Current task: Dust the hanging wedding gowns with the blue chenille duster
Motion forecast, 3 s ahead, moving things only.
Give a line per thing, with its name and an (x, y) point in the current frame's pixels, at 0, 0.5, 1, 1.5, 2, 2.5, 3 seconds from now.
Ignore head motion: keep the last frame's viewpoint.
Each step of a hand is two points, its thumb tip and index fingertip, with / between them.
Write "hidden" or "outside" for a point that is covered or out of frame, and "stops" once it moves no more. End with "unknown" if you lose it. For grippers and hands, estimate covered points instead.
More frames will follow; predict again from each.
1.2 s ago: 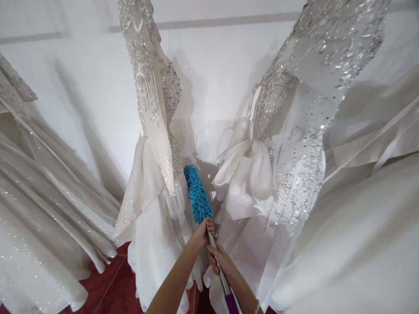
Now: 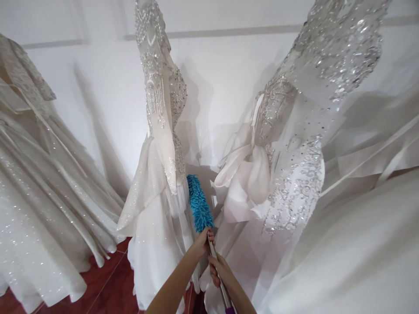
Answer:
blue chenille duster: (204, 222) (217, 204) (140, 217) (110, 218) (118, 226) (114, 201) (124, 223)
right hand: (206, 252)/(209, 258) (217, 269)/(218, 278) (142, 285)/(147, 274) (94, 265)/(105, 273) (101, 265)/(109, 275) (104, 242)/(113, 247) (115, 262)/(123, 273)

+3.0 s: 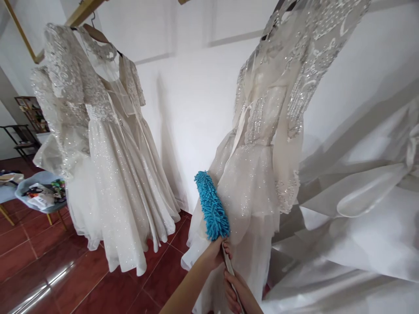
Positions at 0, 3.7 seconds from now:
blue chenille duster: (217, 226) (130, 194)
right hand: (226, 271)/(227, 283) (124, 221)/(129, 228)

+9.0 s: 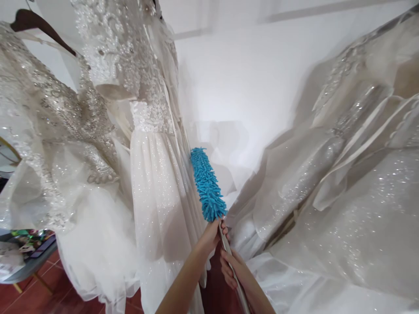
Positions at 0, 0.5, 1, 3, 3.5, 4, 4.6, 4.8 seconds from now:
blue chenille duster: (213, 208) (205, 212) (211, 224) hidden hidden (99, 212) (109, 181) (114, 176)
left hand: (225, 213)/(221, 226) (218, 218)/(215, 229) (223, 228)/(220, 239) unknown
right hand: (220, 249)/(221, 256) (215, 253)/(215, 263) (221, 263)/(221, 271) unknown

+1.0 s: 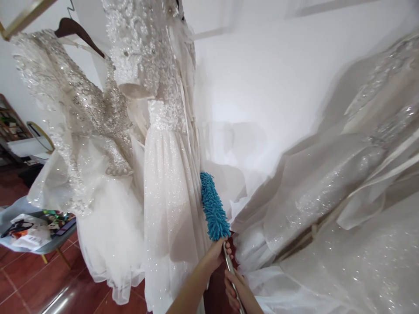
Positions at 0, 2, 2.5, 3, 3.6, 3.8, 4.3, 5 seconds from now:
blue chenille duster: (218, 227) hidden hidden (114, 201) (124, 173) (129, 169) (141, 184) (135, 176)

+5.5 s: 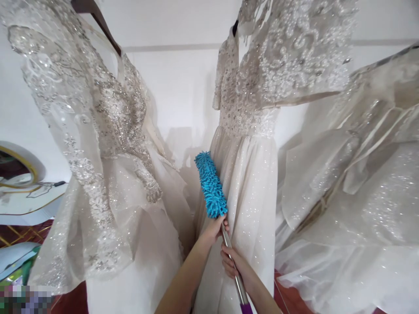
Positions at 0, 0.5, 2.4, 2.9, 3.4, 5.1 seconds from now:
blue chenille duster: (216, 205) (210, 226) (211, 195) (213, 201) (210, 215) (205, 214)
left hand: (228, 212)/(225, 223) (222, 230)/(218, 242) (224, 204)/(219, 211) (225, 210)/(219, 219) (222, 221)/(217, 229) (216, 221)/(212, 228)
right hand: (220, 243)/(223, 251) (213, 262)/(220, 270) (216, 239)/(220, 245) (218, 243)/(221, 248) (214, 252)/(218, 257) unknown

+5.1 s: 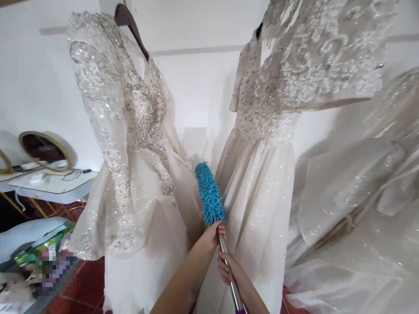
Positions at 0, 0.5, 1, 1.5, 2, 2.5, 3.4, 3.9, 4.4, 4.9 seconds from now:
blue chenille duster: (213, 212) (190, 203) (180, 222) (172, 205) (173, 219) (178, 218) (177, 215) (180, 234) (183, 212) (177, 215)
left hand: (223, 220)/(219, 226) (199, 209)/(196, 215) (190, 228)/(183, 234) (180, 216)/(174, 220) (181, 226)/(176, 230) unknown

